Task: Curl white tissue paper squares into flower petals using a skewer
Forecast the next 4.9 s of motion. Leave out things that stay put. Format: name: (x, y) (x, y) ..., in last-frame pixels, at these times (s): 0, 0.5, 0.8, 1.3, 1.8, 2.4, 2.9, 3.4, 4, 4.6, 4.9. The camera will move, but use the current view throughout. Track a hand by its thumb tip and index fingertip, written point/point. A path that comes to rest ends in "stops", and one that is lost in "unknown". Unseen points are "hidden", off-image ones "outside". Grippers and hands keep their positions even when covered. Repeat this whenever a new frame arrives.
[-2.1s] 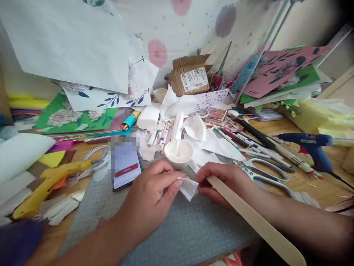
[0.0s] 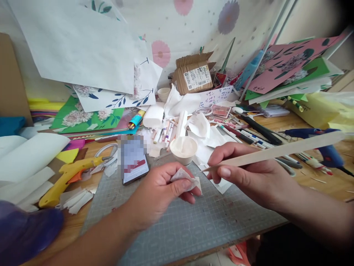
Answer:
flat pointed wooden stick: (274, 153) (262, 152) (269, 158) (274, 160) (279, 163) (284, 164) (287, 167) (274, 167) (267, 130) (257, 138) (250, 141)
white tissue paper square: (184, 178) (186, 180) (186, 180) (187, 181) (188, 183) (187, 182) (192, 182) (191, 178) (208, 152) (202, 163) (195, 167)
white tissue paper square: hidden hidden hidden hidden hidden hidden hidden hidden (176, 148) (187, 146) (187, 146)
left hand: (195, 179)/(194, 185) (196, 184)/(196, 190) (195, 184)/(195, 190) (197, 185)/(197, 190) (198, 186)/(196, 193) (197, 183)/(190, 179) (199, 194)/(190, 191) (184, 182)/(189, 190) (165, 156)/(165, 160) (180, 163)/(181, 145) (179, 165)/(181, 147)
right hand: (218, 171)/(213, 167) (212, 182)/(204, 180) (213, 188)/(204, 186) (210, 189)/(203, 190) (212, 192)/(206, 194) (209, 193)/(203, 193) (205, 189)/(198, 189) (201, 185)/(195, 186) (222, 150)/(219, 152) (216, 161)/(213, 163) (210, 164)/(208, 165)

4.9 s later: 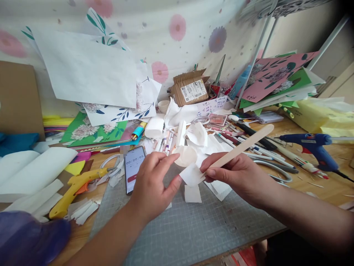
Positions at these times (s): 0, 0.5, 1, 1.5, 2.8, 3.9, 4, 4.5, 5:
flat pointed wooden stick: (238, 150) (240, 164) (261, 169) (265, 170) (266, 171) (267, 181) (268, 179) (263, 175) (251, 146)
white tissue paper square: (192, 175) (185, 189) (183, 191) (184, 191) (184, 188) (192, 190) (192, 190) (193, 190) (189, 186)
left hand: (178, 174)/(179, 157) (198, 196)/(195, 186) (196, 196)/(194, 203) (197, 197)/(195, 202) (198, 196)/(190, 195) (191, 192)/(189, 201) (191, 191)/(190, 200) (192, 192)/(190, 202) (181, 188)/(177, 196)
right hand: (205, 173)/(203, 173) (201, 194)/(198, 194) (209, 200)/(203, 196) (208, 202)/(202, 201) (205, 199)/(201, 201) (202, 196)/(194, 195) (202, 195)/(194, 195) (202, 194)/(196, 194) (210, 169)/(208, 169)

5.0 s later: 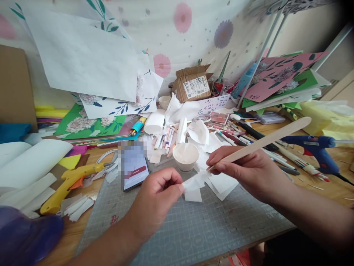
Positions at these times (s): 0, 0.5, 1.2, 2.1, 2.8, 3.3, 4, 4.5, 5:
flat pointed wooden stick: (260, 144) (276, 144) (255, 149) (231, 156) (265, 168) (274, 175) (270, 171) (269, 171) (266, 170)
white tissue paper square: (191, 185) (189, 183) (194, 183) (200, 193) (195, 201) (194, 203) (194, 201) stops
white tissue paper square: (202, 177) (190, 151) (187, 154) stops
left hand: (182, 186)/(178, 195) (179, 186)/(174, 193) (185, 188)/(180, 197) (190, 193)/(198, 191) (192, 192)/(193, 197) (191, 193)/(189, 201) (191, 192)/(190, 198) (192, 193)/(190, 198) (191, 192)/(190, 193)
right hand: (214, 167)/(212, 168) (206, 149)/(202, 149) (211, 176)/(207, 179) (209, 177)/(205, 178) (217, 192)/(207, 190) (212, 199)/(204, 199) (212, 198)/(206, 196) (211, 199)/(205, 198) (211, 196)/(203, 194)

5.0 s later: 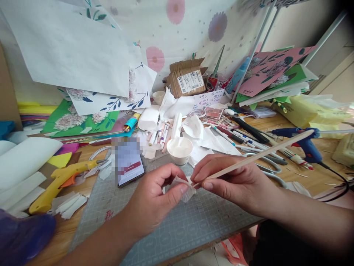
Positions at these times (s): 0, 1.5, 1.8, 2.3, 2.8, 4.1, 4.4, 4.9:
flat pointed wooden stick: (254, 158) (259, 118) (228, 134) (220, 126) (238, 124) (234, 153) (230, 157) (234, 157)
white tissue paper square: (186, 190) (167, 154) (161, 148) (180, 146) (182, 148) hidden hidden hidden
white tissue paper square: hidden (194, 139) (180, 144) (198, 141) (203, 147) hidden hidden hidden
white tissue paper square: (187, 185) (187, 185) (187, 185) (187, 185) (187, 185) (190, 178) (188, 179) (188, 183)
left hand: (184, 184)/(183, 185) (162, 162)/(160, 170) (155, 157)/(154, 164) (164, 148)/(177, 149) (167, 154)/(179, 149) (190, 187)/(178, 190) (187, 185)/(177, 191) (187, 180)/(181, 182)
right hand: (202, 186)/(195, 184) (212, 129)/(209, 132) (191, 145)/(190, 147) (198, 135)/(193, 140) (214, 129)/(203, 136) (214, 171)/(206, 179) (210, 179)/(203, 187) (206, 177)/(199, 183)

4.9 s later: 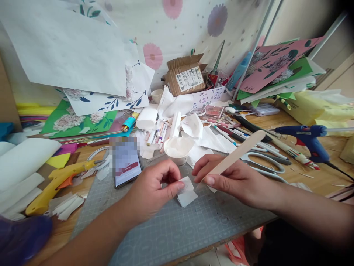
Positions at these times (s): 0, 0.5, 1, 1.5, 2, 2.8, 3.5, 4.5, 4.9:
flat pointed wooden stick: (232, 158) (233, 151) (230, 154) (240, 155) (240, 156) (254, 159) (260, 162) (262, 166) (259, 164)
white tissue paper square: (186, 185) (182, 182) (177, 179) (184, 186) (183, 185) (179, 183) (179, 187) (174, 184) (174, 181)
left hand: (183, 182)/(177, 184) (179, 172)/(180, 173) (189, 185)/(182, 181) (188, 179)/(182, 187) (188, 178)/(181, 185) (184, 176)/(180, 186) (185, 180)/(183, 187) (188, 187)/(184, 192) (188, 184)/(183, 189)
right hand: (202, 179)/(196, 186) (207, 167)/(194, 177) (201, 178)/(191, 186) (210, 175)/(194, 182) (209, 178)/(195, 188) (201, 180)/(193, 180) (200, 184)/(191, 181) (198, 191)/(189, 192) (200, 188)/(191, 189)

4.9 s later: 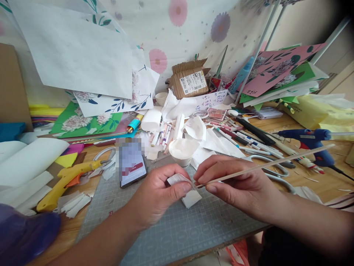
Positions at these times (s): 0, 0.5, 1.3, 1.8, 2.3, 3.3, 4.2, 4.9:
flat pointed wooden stick: (264, 166) (268, 166) (271, 171) (271, 174) (272, 177) (275, 172) (269, 165) (267, 169)
white tissue paper square: (179, 181) (178, 179) (180, 181) (180, 182) (180, 182) (183, 186) (189, 183) (196, 191)
left hand: (194, 184)/(189, 189) (190, 176)/(189, 184) (188, 177)/(186, 182) (188, 173)/(186, 186) (188, 174)/(187, 188) (192, 178)/(194, 192) (194, 191)/(187, 195) (190, 185)/(192, 192)
right hand: (206, 187)/(198, 188) (207, 188)/(199, 189) (207, 189)/(197, 184) (203, 188)/(192, 183) (202, 189)/(192, 185) (203, 185)/(194, 184) (202, 184)/(194, 184) (207, 188)/(200, 188)

